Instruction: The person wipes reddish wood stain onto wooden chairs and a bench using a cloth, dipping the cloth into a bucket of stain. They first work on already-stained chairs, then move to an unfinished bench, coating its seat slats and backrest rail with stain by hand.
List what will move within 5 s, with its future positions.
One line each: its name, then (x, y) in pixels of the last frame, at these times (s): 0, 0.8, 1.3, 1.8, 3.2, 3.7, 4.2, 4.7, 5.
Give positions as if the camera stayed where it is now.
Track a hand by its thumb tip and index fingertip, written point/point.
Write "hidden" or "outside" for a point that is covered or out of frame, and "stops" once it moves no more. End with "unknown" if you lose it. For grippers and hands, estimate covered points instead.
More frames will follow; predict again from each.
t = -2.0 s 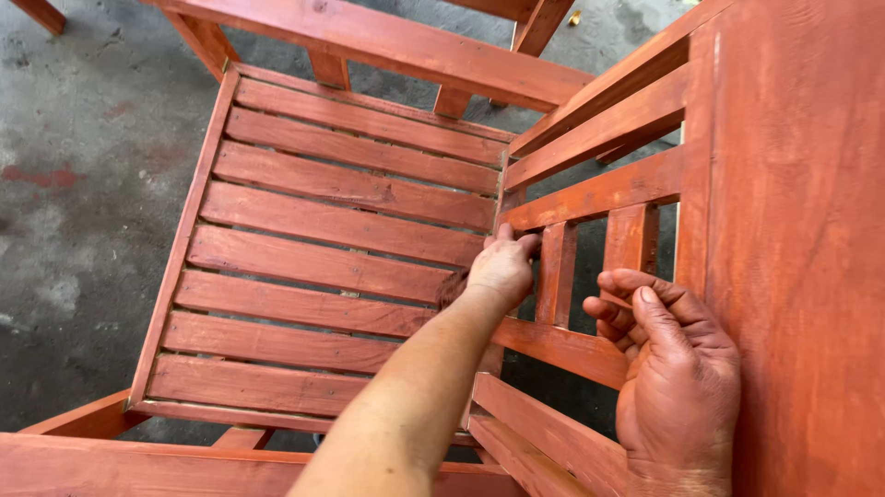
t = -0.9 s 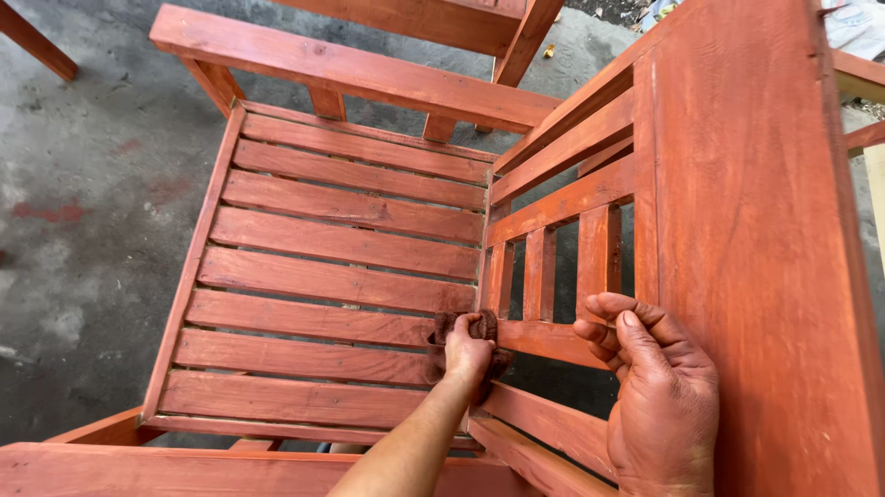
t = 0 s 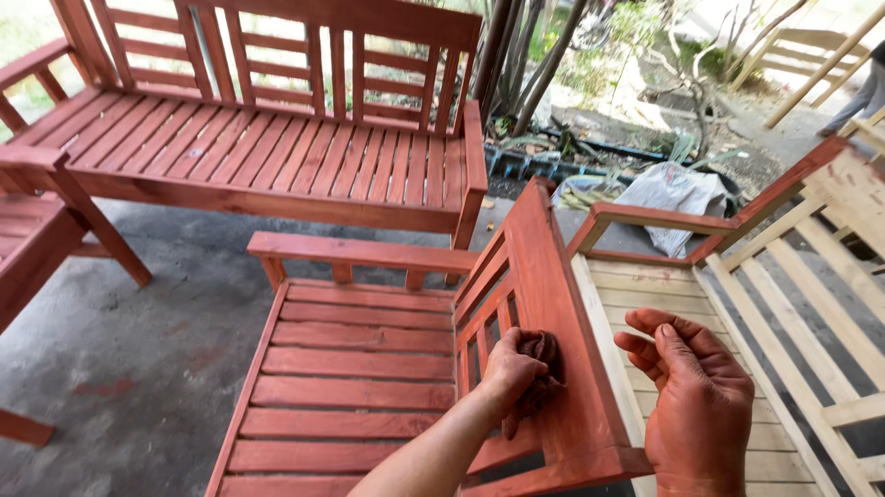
reddish-brown stain cloth: (536, 370) (566, 310) (717, 291) outside outside outside outside outside outside
left hand: (542, 369)/(537, 339) (589, 325)/(580, 285) (734, 314)/(723, 274) outside outside outside outside outside outside
right hand: (666, 328)/(650, 317) (690, 326)/(671, 317) (797, 407)/(783, 390) outside outside outside outside outside outside

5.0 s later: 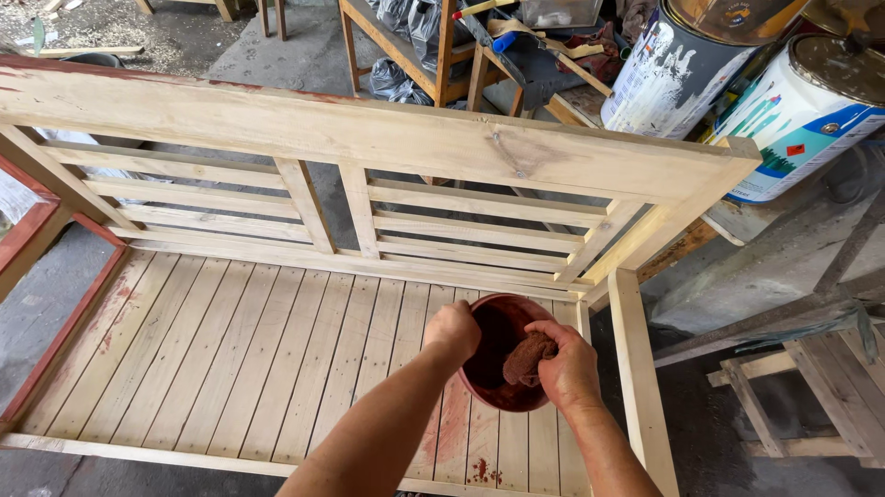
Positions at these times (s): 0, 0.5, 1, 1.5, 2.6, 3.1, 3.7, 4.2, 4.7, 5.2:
reddish-brown stain cloth: (527, 359) (539, 366) (569, 357) (580, 349) (575, 336) (634, 325) (573, 340) (577, 346) (585, 352) (585, 352)
small pink stain bucket: (510, 352) (519, 376) (547, 371) (540, 366) (548, 365) stops
left hand: (465, 323)/(465, 321) (476, 336)/(479, 331) (509, 347)/(501, 342) (483, 364)/(494, 347) (531, 356)/(546, 312) (556, 357)/(562, 326) (554, 333)/(566, 308) (576, 296)/(584, 310) (584, 300)/(557, 297) (586, 303)/(574, 301)
right hand: (547, 360)/(528, 328) (560, 368)/(543, 337) (585, 357)/(590, 339) (604, 343)/(608, 324) (608, 328)/(607, 312) (678, 307)/(683, 291) (614, 337)/(595, 357) (606, 340)/(583, 336) (609, 333)/(581, 328) (622, 329)/(589, 342)

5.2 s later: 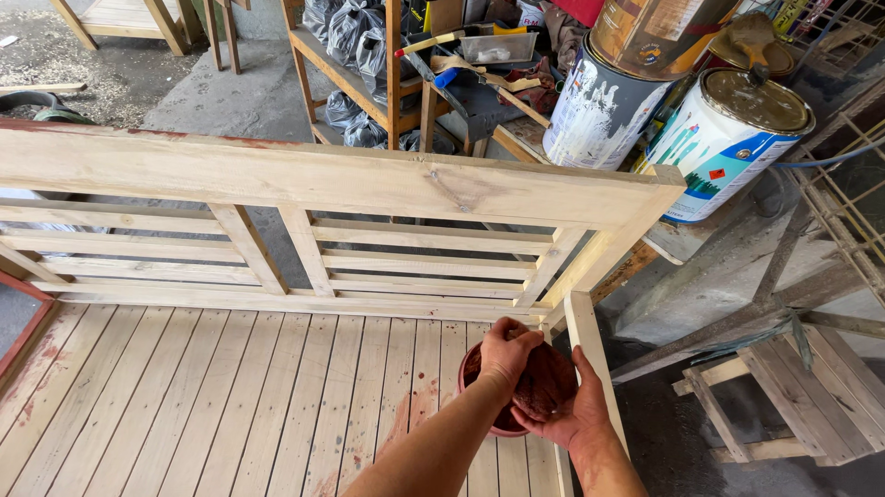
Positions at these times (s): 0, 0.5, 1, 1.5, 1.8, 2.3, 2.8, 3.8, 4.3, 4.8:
reddish-brown stain cloth: (543, 381) (542, 372) (539, 367) (533, 367) (529, 373) (537, 376) (545, 384) (554, 344) (526, 346) (528, 338)
left hand: (540, 332)/(530, 330) (530, 322)/(529, 332) (532, 324)/(528, 330) (522, 335)/(530, 341) (526, 344)/(545, 355) (539, 348)/(553, 364) (550, 345)/(554, 359) (562, 340)/(564, 314) (538, 327)/(533, 325) (514, 331)/(498, 328)
right hand: (577, 355)/(547, 369) (557, 340)/(557, 344) (554, 338)/(559, 341) (547, 339)/(553, 344) (536, 344)/(545, 347) (536, 348)/(547, 346) (570, 351)/(570, 357) (589, 322)/(570, 323) (555, 299)/(554, 300) (574, 297)/(569, 301)

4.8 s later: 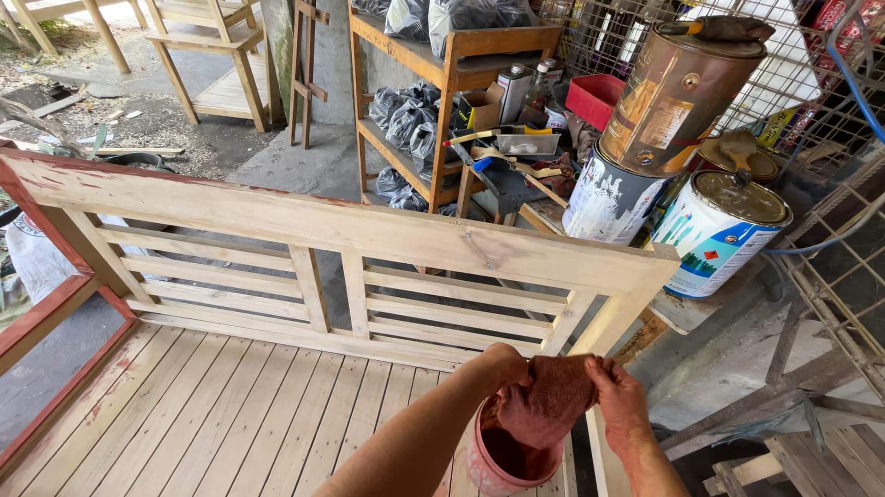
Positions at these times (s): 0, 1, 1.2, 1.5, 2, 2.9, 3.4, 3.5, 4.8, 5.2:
reddish-brown stain cloth: (546, 398) (541, 392) (543, 384) (531, 368) (476, 332) (381, 318) (382, 294) (373, 294) (98, 170) (158, 190)
left hand: (533, 389)/(519, 385) (497, 328)/(510, 332) (501, 323)/(509, 325) (477, 339)/(483, 307) (415, 290)/(420, 286) (385, 267)/(383, 272) (359, 271)/(380, 275) (346, 275)/(380, 283) (129, 174)/(97, 155) (161, 183)/(153, 175)
right hand: (591, 362)/(586, 365) (633, 383)/(622, 375) (633, 381)/(615, 372) (607, 360)/(593, 354) (549, 328)/(545, 317) (405, 261)/(406, 272) (387, 256)/(394, 260) (378, 246)/(380, 252) (206, 201)/(196, 206) (203, 199)/(192, 211)

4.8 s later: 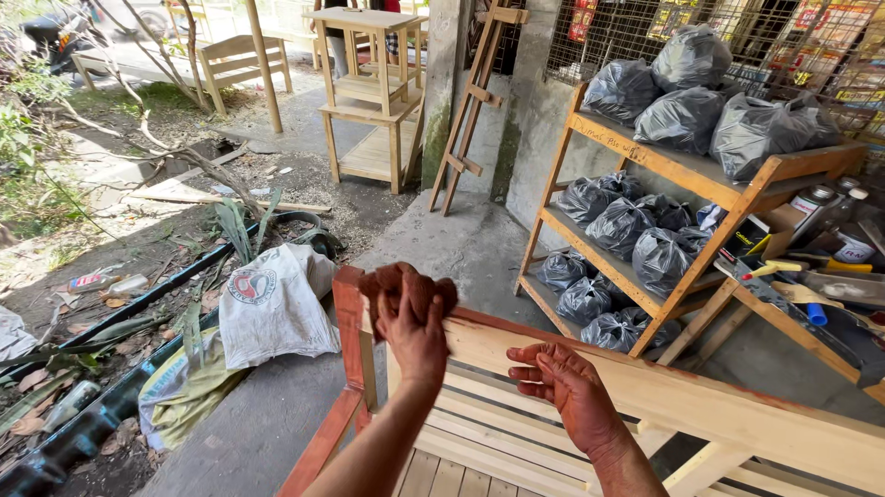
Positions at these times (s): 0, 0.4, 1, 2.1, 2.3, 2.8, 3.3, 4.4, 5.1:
reddish-brown stain cloth: (408, 293) (422, 299) (421, 307) (777, 416) (730, 404) (593, 363) (475, 326) (762, 410) outside
left hand: (438, 300)/(406, 275) (430, 294)/(416, 282) (463, 309)/(450, 297) (797, 444)/(817, 409) (741, 429)/(766, 394) (607, 377)/(623, 347) (489, 309)/(480, 298) (811, 431)/(800, 400) outside
right hand: (547, 354)/(527, 354) (536, 347)/(513, 354) (588, 363)/(559, 376) outside (878, 491)/(837, 490) (789, 411)/(709, 388) (741, 424)/(674, 423) outside outside

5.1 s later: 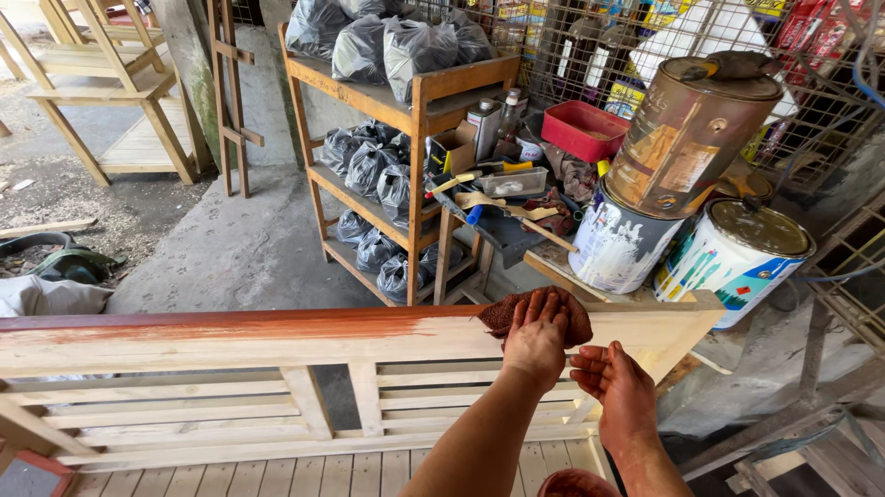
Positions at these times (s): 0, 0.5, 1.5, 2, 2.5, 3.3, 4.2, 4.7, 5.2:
reddish-brown stain cloth: (539, 318) (422, 319) (506, 318) (630, 318) (646, 313) (652, 311) (449, 320) (491, 319) (446, 320)
left hand: (552, 341)/(561, 308) (432, 340)/(446, 302) (539, 330)/(535, 307) (671, 330)/(660, 306) (685, 304)/(672, 283) (673, 322)/(675, 309) (453, 332)/(472, 298) (514, 327)/(523, 296) (478, 334)/(476, 303)
right hand: (617, 346)/(586, 353) (536, 334)/(507, 344) (637, 340)/(607, 348) (730, 359)/(698, 365) (726, 353)/(694, 359) (718, 383)/(696, 387) (602, 357)/(587, 364) (598, 363)/(581, 372) (589, 359)/(572, 366)

